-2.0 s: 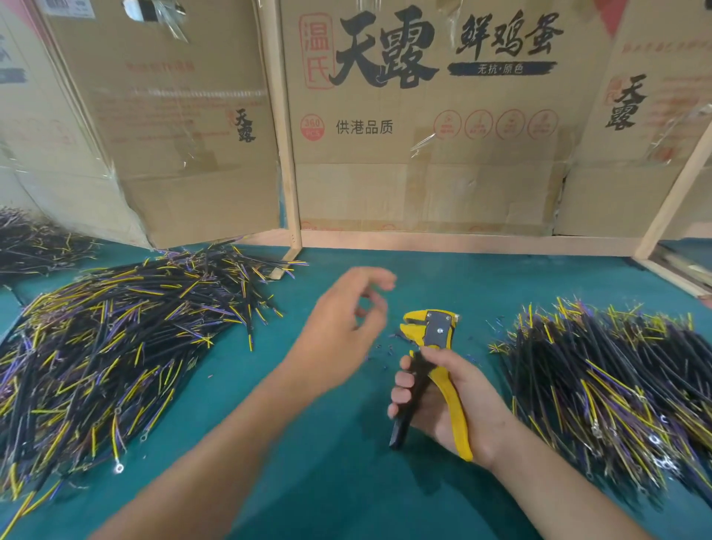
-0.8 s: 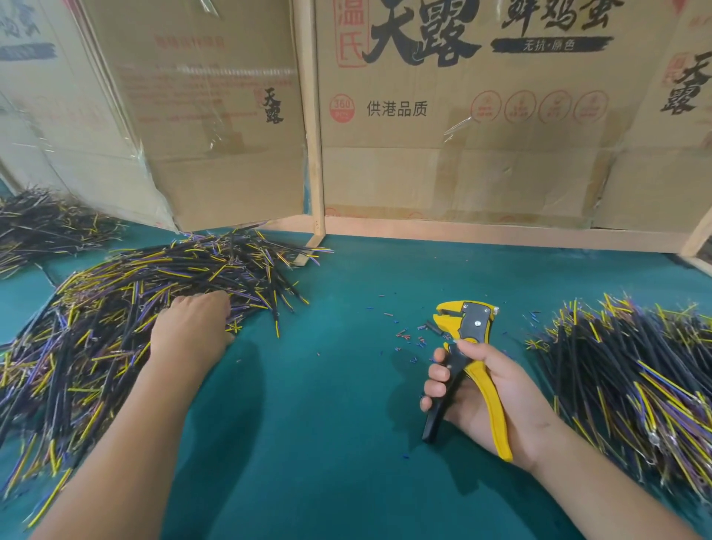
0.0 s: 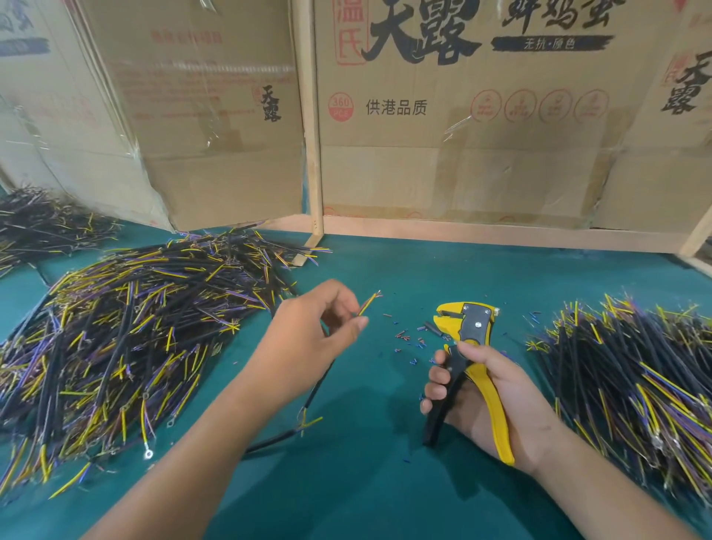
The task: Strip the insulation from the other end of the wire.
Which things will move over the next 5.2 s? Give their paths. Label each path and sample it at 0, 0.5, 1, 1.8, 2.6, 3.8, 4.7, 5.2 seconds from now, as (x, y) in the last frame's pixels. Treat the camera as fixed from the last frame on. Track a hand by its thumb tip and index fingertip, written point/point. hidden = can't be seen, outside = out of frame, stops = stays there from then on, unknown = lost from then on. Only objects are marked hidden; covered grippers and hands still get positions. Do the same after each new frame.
yellow and black wire stripper: (468, 354) (468, 354) (468, 355) (469, 353) (468, 353) (468, 352) (463, 357) (455, 385)
black cable with colored leads: (330, 363) (326, 366) (312, 311) (336, 327) (340, 332) (334, 333) (340, 328) (356, 344)
left hand: (362, 321)/(355, 317) (346, 348)/(339, 342) (309, 282)/(313, 277) (345, 293)/(341, 285) (350, 298)/(348, 287) (349, 300)/(364, 284) (358, 321)/(368, 312) (372, 334)/(372, 345)
right hand: (449, 344)/(434, 362) (449, 345)/(433, 362) (448, 345)/(434, 362) (448, 345)/(434, 362) (448, 345)/(433, 361) (448, 345)/(433, 362) (440, 353)/(426, 368) (431, 399)/(417, 414)

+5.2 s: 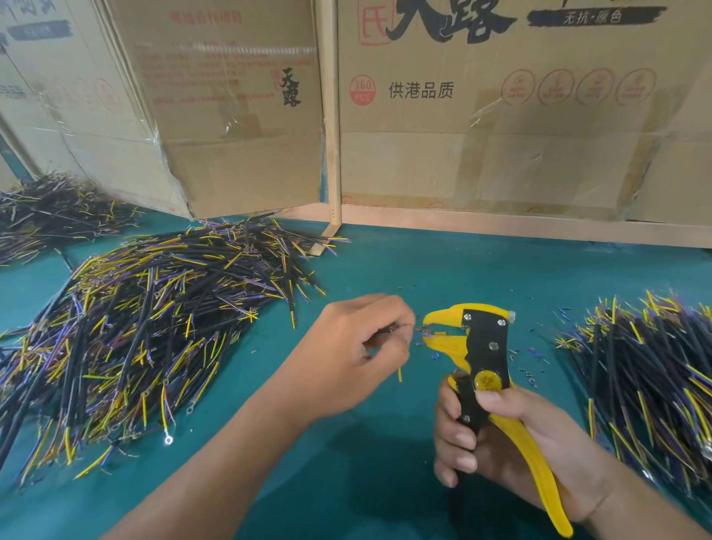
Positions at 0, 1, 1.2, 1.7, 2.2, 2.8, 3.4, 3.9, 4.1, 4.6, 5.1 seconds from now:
yellow and black wire stripper: (487, 383) (496, 386) (498, 387) (498, 376) (520, 362) (489, 381) (485, 359) (477, 379) (474, 385) (475, 390) (473, 392)
black cable with colored leads: (380, 336) (391, 329) (390, 329) (389, 331) (327, 300) (375, 314) (374, 311) (385, 318) (389, 322) (397, 323) (397, 328)
left hand: (397, 327)/(397, 338) (419, 324)/(413, 337) (419, 324)/(411, 338) (414, 329)/(406, 340) (363, 290)/(358, 301) (401, 319)/(393, 327) (391, 315)/(393, 316) (393, 319)/(378, 336) (400, 330)/(381, 347) (402, 329)/(389, 352) (397, 327)/(383, 350)
right hand: (462, 398)/(446, 412) (466, 386)/(465, 422) (468, 382)/(467, 426) (474, 367)/(479, 423) (499, 348)/(489, 389) (448, 390)/(427, 399) (456, 374)/(420, 349) (448, 416)/(422, 414) (444, 430)/(424, 424) (440, 424)/(424, 427) (436, 408)/(432, 437)

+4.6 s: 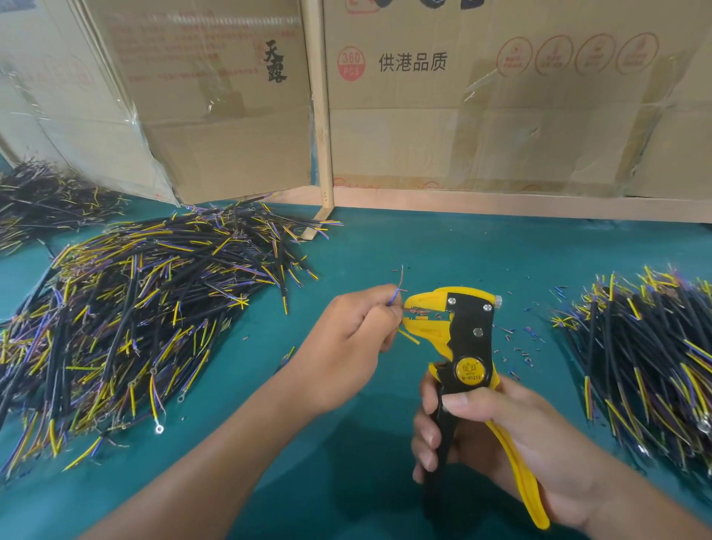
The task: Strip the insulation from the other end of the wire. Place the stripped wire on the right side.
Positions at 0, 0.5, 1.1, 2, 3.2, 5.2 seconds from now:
yellow and black wire stripper: (469, 371) (468, 373) (471, 372) (487, 356) (473, 341) (485, 355)
black cable with colored leads: (388, 305) (389, 310) (393, 314) (377, 319) (368, 300) hidden
left hand: (394, 311)/(381, 334) (389, 309)/(375, 332) (389, 318)/(371, 336) (382, 296)/(346, 320) (375, 299)/(381, 317) (591, 278)/(579, 287)
right hand: (434, 406)/(418, 409) (429, 390)/(426, 419) (431, 374)/(441, 421) (450, 366)/(470, 412) (446, 350)/(426, 364) (461, 323)/(445, 344)

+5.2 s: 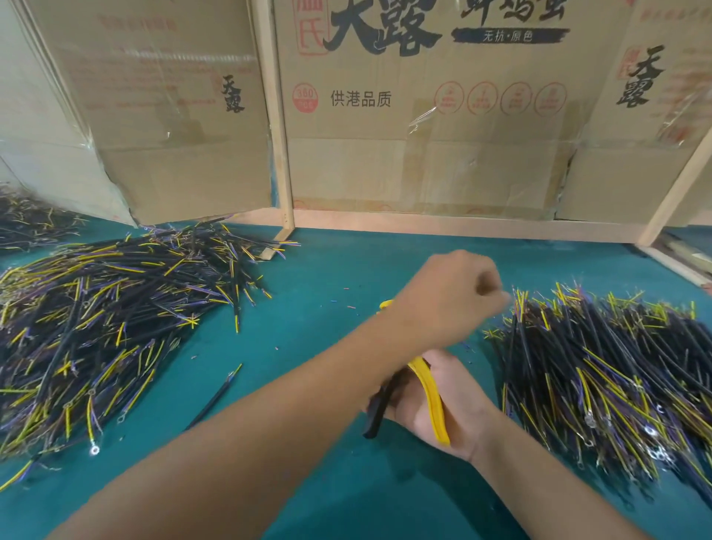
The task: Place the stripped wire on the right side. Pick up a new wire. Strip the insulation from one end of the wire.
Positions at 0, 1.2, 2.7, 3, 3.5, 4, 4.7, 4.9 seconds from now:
yellow and black wire stripper: (412, 365) (403, 345) stops
black cable with colored leads: (211, 404) (326, 386) (284, 339) (304, 360) (290, 358) (294, 341) (298, 328) (298, 331)
left hand: (496, 295)/(487, 302) (340, 357)/(329, 352) (307, 317)/(325, 322) (331, 327)/(317, 323) (320, 315)/(333, 314) (327, 326)/(329, 301) (317, 316)/(333, 288) (315, 321)/(337, 307)

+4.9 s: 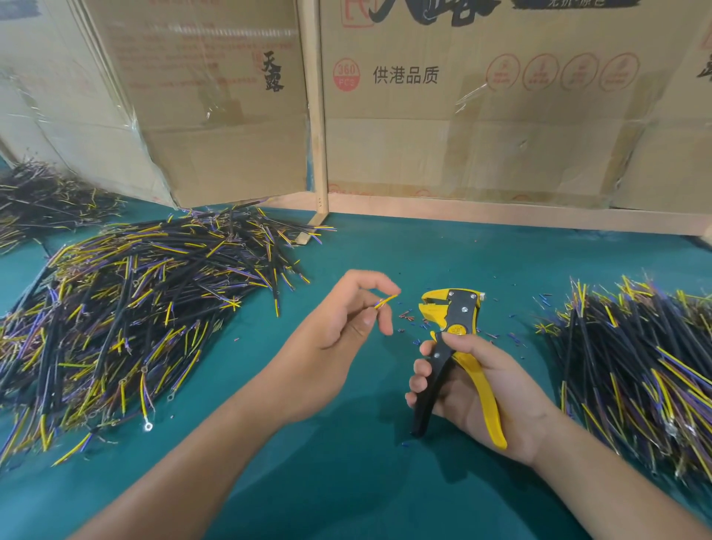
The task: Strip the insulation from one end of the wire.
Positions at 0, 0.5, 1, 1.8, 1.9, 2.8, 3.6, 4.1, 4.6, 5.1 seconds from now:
black cable with colored leads: (358, 317) (359, 324) (359, 331) (390, 359) (391, 359) (396, 346) (401, 353) (413, 368) (402, 366) (400, 359)
left hand: (369, 308)/(395, 294) (373, 304)/(373, 325) (382, 332)/(376, 315) (419, 370)/(411, 334) (417, 368)/(411, 334) (411, 350)/(414, 346) (421, 361)/(406, 352) (419, 373)/(415, 361) (418, 371)/(416, 363) (415, 342)/(408, 351)
right hand: (433, 336)/(419, 355) (433, 336)/(419, 355) (433, 339)/(419, 354) (414, 360)/(400, 367) (415, 360)/(402, 362) (422, 352)/(417, 359) (413, 367)/(410, 364) (417, 360)/(408, 363) (414, 362)/(410, 363) (422, 363)/(416, 371)

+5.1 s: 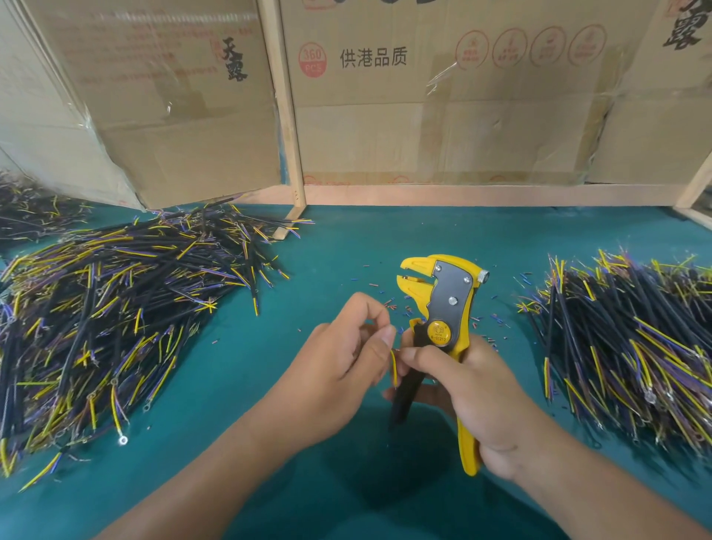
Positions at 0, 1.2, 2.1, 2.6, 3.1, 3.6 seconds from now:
yellow and black wire stripper: (438, 333) (436, 333) (409, 360) (409, 362) (429, 347) (438, 337)
black cable with colored leads: (378, 350) (326, 355) (335, 328) (336, 322) (384, 338) (360, 354)
left hand: (392, 331)/(386, 341) (357, 308)/(375, 319) (313, 264)/(344, 276) (334, 290)/(351, 263) (348, 294)/(359, 285) (397, 364)/(378, 372)
right hand: (402, 352)/(396, 361) (405, 357)/(398, 360) (368, 390)/(365, 401) (364, 396)/(364, 401) (393, 366)/(396, 380) (401, 356)/(401, 370)

